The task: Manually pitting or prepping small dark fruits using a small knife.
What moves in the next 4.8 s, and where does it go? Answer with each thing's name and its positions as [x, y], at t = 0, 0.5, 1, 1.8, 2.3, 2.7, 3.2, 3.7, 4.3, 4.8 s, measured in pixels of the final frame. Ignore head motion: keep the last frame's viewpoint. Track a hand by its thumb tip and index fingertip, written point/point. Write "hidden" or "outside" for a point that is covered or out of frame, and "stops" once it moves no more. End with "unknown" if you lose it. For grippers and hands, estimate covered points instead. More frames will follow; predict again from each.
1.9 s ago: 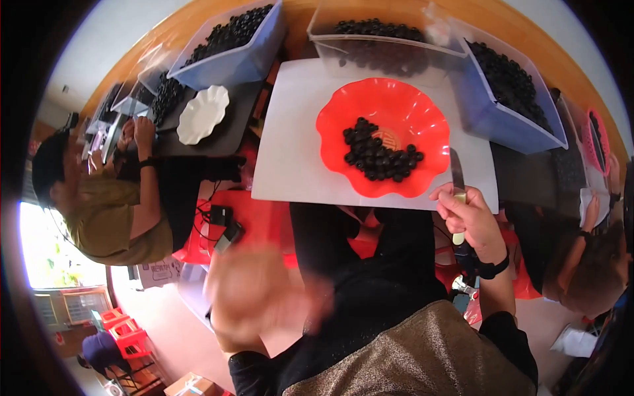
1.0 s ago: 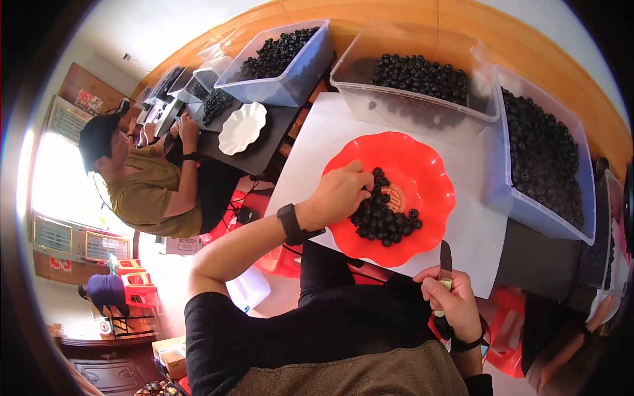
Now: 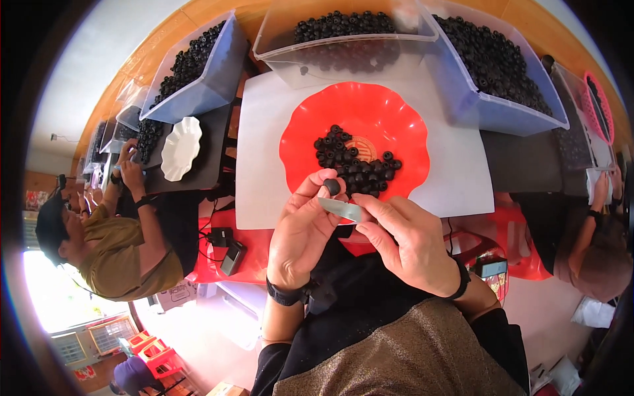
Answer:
small knife with pale green handle: [365, 215] [364, 206] [364, 203] [358, 206] [368, 175] [362, 208] [365, 204] [361, 209] [371, 182] [369, 183]
small dark fruit: [332, 186] [329, 186] [328, 184] [327, 189] [338, 202] [331, 191] [334, 188] [331, 191] [331, 199] [334, 150]
left hand: [319, 192]/[329, 171] [316, 193]/[325, 175] [317, 193]/[322, 177] [322, 195]/[323, 182] [333, 204]/[334, 194] [324, 199]/[325, 182] [328, 200]/[327, 186] [327, 200]/[326, 186] [326, 202]/[323, 184] [347, 210]/[336, 179]
right hand: [363, 227]/[363, 196] [367, 215]/[363, 189] [364, 212]/[365, 189] [360, 215]/[358, 189] [366, 186]/[368, 163] [363, 218]/[361, 190] [362, 214]/[366, 188] [364, 217]/[362, 193] [373, 191]/[375, 171] [353, 206]/[343, 188]

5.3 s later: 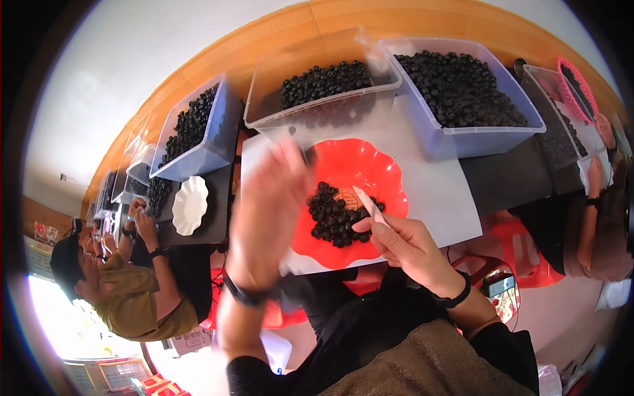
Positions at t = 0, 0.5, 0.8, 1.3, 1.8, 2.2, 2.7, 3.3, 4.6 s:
small knife with pale green handle: [377, 216] [410, 218] [407, 224] [399, 229] [381, 232] [350, 245] [345, 251] [348, 235] [350, 251]
small dark fruit: hidden hidden hidden hidden [322, 210] [310, 232] [314, 239] [321, 245] [318, 239]
left hand: [285, 159]/[293, 142] [326, 183]/[328, 180] [330, 211]/[336, 201] [335, 213]/[341, 207] [316, 207]/[331, 205] [300, 235]/[309, 222] [306, 243]/[311, 230] [315, 246]/[320, 236] [310, 241]/[313, 228]
right hand: [377, 225]/[358, 232] [404, 223]/[386, 225] [397, 233]/[385, 231] [388, 239]/[379, 235] [378, 240]/[371, 229] [350, 253]/[350, 233] [343, 264]/[344, 238] [345, 249]/[345, 227] [352, 259]/[349, 238]

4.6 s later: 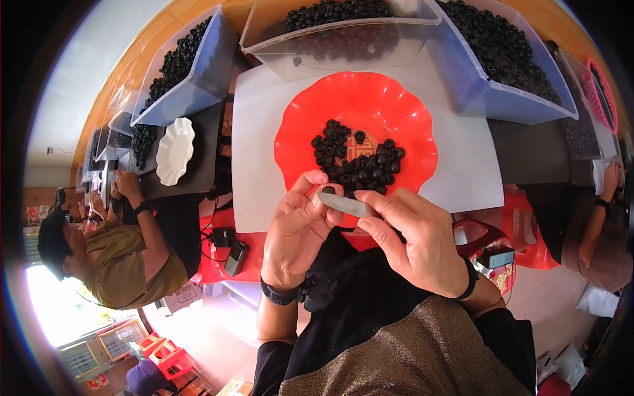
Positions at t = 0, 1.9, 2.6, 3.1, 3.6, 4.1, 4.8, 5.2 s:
small knife with pale green handle: [368, 210] [368, 201] [404, 178] [431, 187] [433, 191] [425, 185] [375, 209] [388, 187]
small dark fruit: [328, 192] [337, 200] [365, 184] hidden hidden hidden hidden hidden
small dark fruit: hidden hidden hidden hidden hidden hidden [355, 194] [339, 190]
left hand: [318, 194]/[321, 177] [326, 195]/[327, 189] [351, 179]/[352, 160] [296, 54]/[302, 54] [351, 136]/[349, 129] [378, 155]/[374, 123] [343, 199]/[353, 181] [329, 191]/[342, 174]
right hand: [369, 220]/[367, 194] [365, 214]/[369, 189] [395, 198]/[390, 192] [421, 201]/[417, 194] [421, 202]/[417, 196] [406, 194]/[406, 183] [359, 212]/[361, 185] [377, 203]/[385, 180]

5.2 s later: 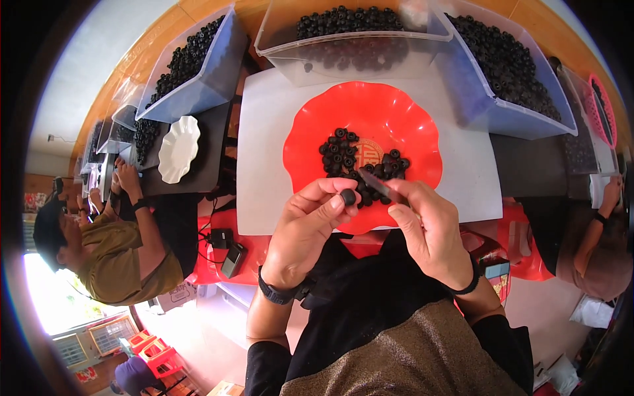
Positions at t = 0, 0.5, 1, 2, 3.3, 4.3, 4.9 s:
small knife with pale green handle: [396, 196] [383, 216] [393, 191] [387, 201] [392, 200] [381, 194] [376, 232]
small dark fruit: [348, 197] [345, 198] [353, 208] [351, 220] [363, 225] [338, 203] [332, 199]
left hand: [338, 197]/[351, 181] [335, 198]/[342, 191] [351, 214]/[351, 209] [343, 215]/[344, 209] [355, 223]/[361, 216] [330, 204]/[332, 196] [326, 203]/[322, 189]
right hand: [385, 211]/[393, 189] [380, 227]/[383, 203] [387, 203]/[394, 179] [382, 212]/[388, 196] [390, 208]/[394, 194] [396, 204]/[388, 198] [383, 219]/[359, 241]

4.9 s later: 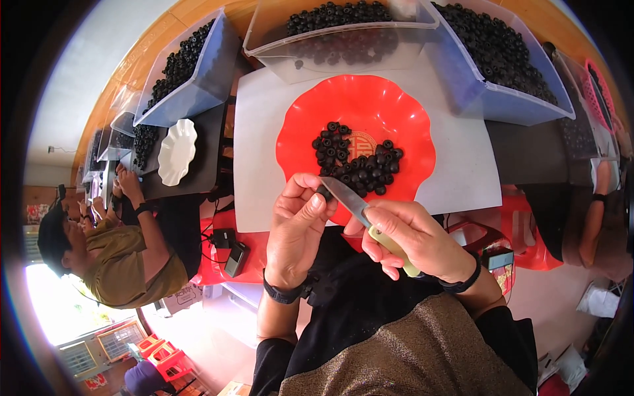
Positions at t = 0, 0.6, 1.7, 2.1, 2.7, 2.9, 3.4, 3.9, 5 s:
small knife with pale green handle: [369, 223] [358, 215] [372, 199] [362, 205] [363, 32] [376, 18] [375, 89] [352, 117] outside
small dark fruit: [324, 192] [327, 196] [331, 202] [338, 213] hidden hidden hidden hidden hidden
left hand: [318, 196]/[313, 182] [324, 206]/[319, 191] [326, 207]/[320, 197] [330, 220]/[326, 208] [321, 214]/[321, 191] [312, 213]/[311, 197] [318, 213]/[315, 199] [320, 213]/[316, 201] [232, 234]/[239, 229]
right hand: [374, 209]/[353, 233] [358, 227]/[362, 198] [358, 215]/[361, 209] [348, 204]/[343, 238] outside/[337, 55] outside/[354, 14] [365, 114]/[371, 111] [350, 134]/[354, 125] outside/[304, 0]

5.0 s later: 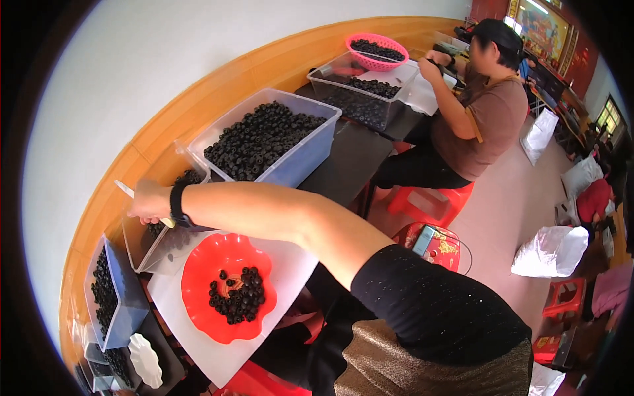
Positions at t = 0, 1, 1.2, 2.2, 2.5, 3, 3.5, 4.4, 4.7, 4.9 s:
small knife with pale green handle: [147, 204] [325, 243] [320, 239] [244, 255] [245, 257] [231, 283] [238, 303] [256, 324] stops
small dark fruit: hidden hidden hidden hidden hidden [229, 298] [234, 320] [233, 328] stops
left hand: [219, 394]/[221, 388] outside outside outside [211, 385]/[207, 380] [227, 355]/[211, 343] [236, 327]/[229, 316] [230, 334]/[227, 325] stops
right hand: [131, 215]/[139, 216] [310, 259]/[312, 263] [306, 252]/[309, 258] [247, 254]/[247, 254] [252, 256]/[251, 253] [233, 299]/[228, 289] [239, 320]/[229, 314] [262, 331]/[246, 313] [260, 334]/[246, 315] [262, 332]/[249, 318]

